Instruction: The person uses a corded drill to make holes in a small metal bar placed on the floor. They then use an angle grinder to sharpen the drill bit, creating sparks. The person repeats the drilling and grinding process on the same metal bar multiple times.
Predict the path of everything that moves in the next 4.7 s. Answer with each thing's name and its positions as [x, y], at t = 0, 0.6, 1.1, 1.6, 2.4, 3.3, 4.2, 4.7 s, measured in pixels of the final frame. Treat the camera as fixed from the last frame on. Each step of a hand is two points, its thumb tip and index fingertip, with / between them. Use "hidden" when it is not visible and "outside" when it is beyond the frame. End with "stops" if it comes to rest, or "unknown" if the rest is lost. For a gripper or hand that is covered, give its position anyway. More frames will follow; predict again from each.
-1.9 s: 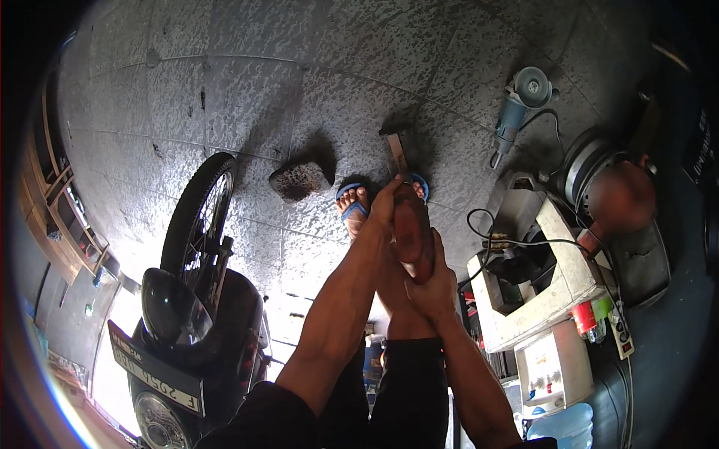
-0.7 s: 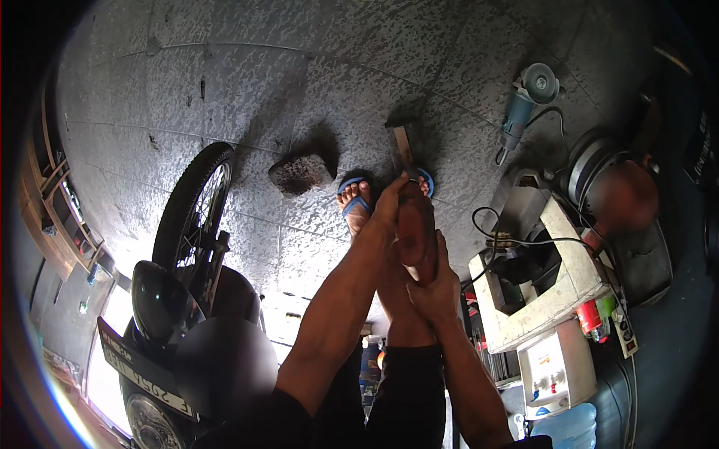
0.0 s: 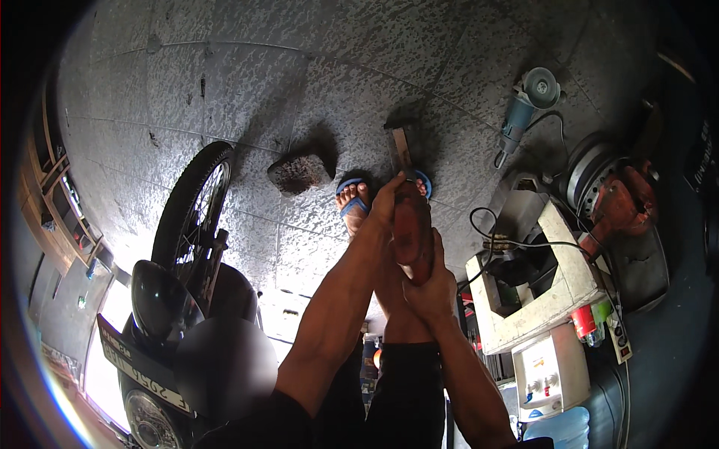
right hand: [402, 275]/[438, 229] [405, 276]/[444, 232] [407, 276]/[445, 231] [411, 277]/[446, 232] [402, 275]/[436, 230] [405, 276]/[440, 231] [410, 278]/[443, 233] [415, 282]/[444, 234]

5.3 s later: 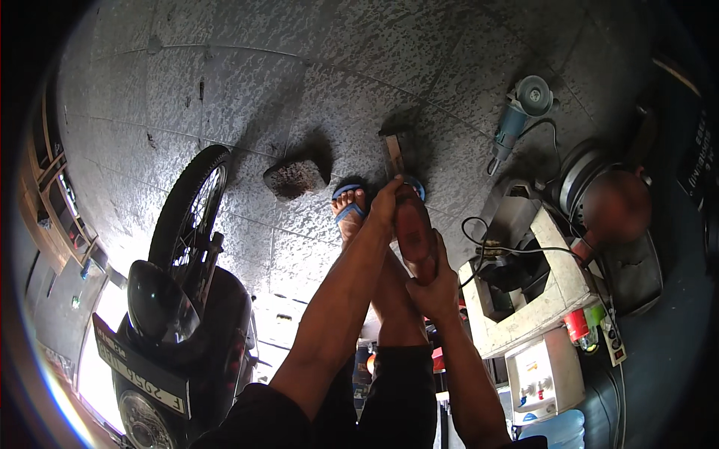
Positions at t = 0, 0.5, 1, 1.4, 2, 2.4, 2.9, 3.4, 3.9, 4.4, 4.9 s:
red corded drill: [413, 230] [404, 231] [406, 245] [407, 243] [383, 225] [376, 222] [371, 218] [374, 220] [368, 223] [367, 222] [375, 223]
left hand: [399, 175]/[412, 186] [394, 174]/[411, 183] [389, 186]/[409, 198] [394, 189]/[409, 203] [383, 153]/[377, 153] [384, 138]/[377, 128] [381, 138]/[373, 131] [384, 140]/[375, 133] [386, 138]/[374, 131] [378, 139]/[368, 129] [391, 137]/[376, 134]
right hand: [410, 276]/[440, 228] [406, 282]/[432, 233] [405, 297]/[435, 248] [407, 297]/[441, 251] [389, 282]/[421, 234] [387, 279]/[421, 230] [382, 280]/[408, 227] [389, 274]/[415, 226] [383, 280]/[411, 229] stops

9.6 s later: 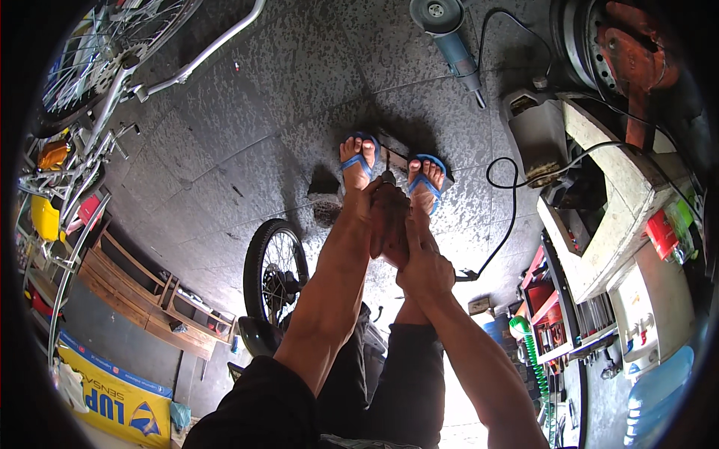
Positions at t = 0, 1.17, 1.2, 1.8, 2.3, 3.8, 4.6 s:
red corded drill: [389, 222] [392, 224] [392, 224] [395, 225] [395, 224] [392, 223] [409, 223]
left hand: [372, 145]/[364, 146] [365, 141]/[357, 142] [365, 140]/[358, 143] [366, 140]/[359, 141] [366, 141]/[358, 142] [360, 143]/[355, 140] [386, 169]/[400, 171]
right hand: [408, 269]/[412, 217] [411, 275]/[415, 219] [411, 275]/[416, 219] [410, 271]/[419, 219] [410, 272]/[419, 217] [408, 271]/[414, 217] [426, 269]/[435, 217]

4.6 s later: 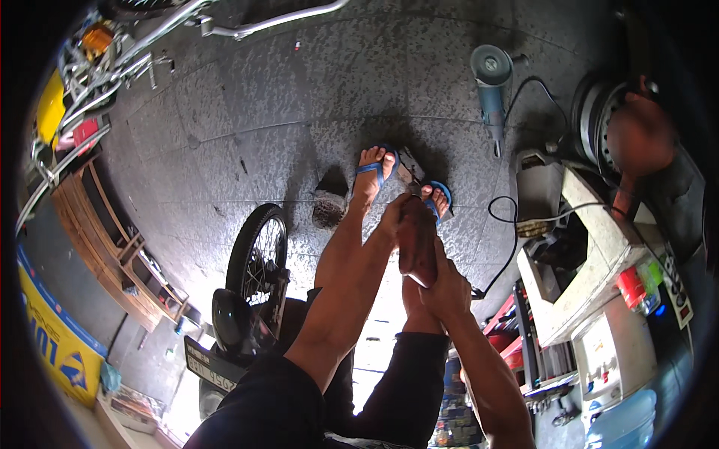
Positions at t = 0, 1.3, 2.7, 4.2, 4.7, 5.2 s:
red corded drill: [417, 238] [382, 367] [399, 198] [398, 168] [398, 168] [400, 189]
blue angle grinder: [492, 95] [492, 95] [484, 95] [474, 101] [484, 104] [492, 150]
left hand: [409, 185]/[422, 190] [360, 428]/[355, 398] [408, 180]/[405, 173] [464, 155]/[449, 139] [427, 134]/[399, 122] [407, 174]/[400, 156]
right hand: [420, 283]/[442, 237] [368, 357]/[412, 317] [484, 114]/[502, 101] [486, 93]/[465, 92] [494, 98]/[475, 96] [487, 168]/[487, 146]

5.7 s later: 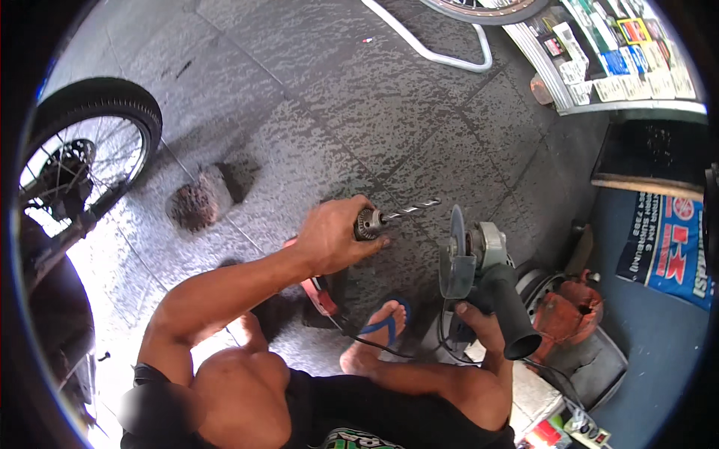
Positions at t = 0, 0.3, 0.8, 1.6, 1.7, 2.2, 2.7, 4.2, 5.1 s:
blue angle grinder: [483, 275] [483, 275] [490, 269] [485, 261] [488, 261] [486, 261] [461, 243] [496, 255] [479, 272]
left hand: [373, 241]/[363, 213] [367, 242]/[367, 210] [377, 243]/[376, 207] [386, 243]/[382, 209] [389, 242]/[383, 211] [385, 240]/[376, 208] [383, 241]/[372, 205] [384, 242]/[379, 206] [382, 249]/[377, 215]
right hand: [446, 308]/[470, 271] [454, 309]/[479, 273] [459, 304]/[480, 270] [470, 290]/[486, 265] [471, 289]/[489, 264] [462, 287]/[481, 259] [449, 276]/[474, 242] [468, 289]/[492, 257] [455, 300]/[483, 265]

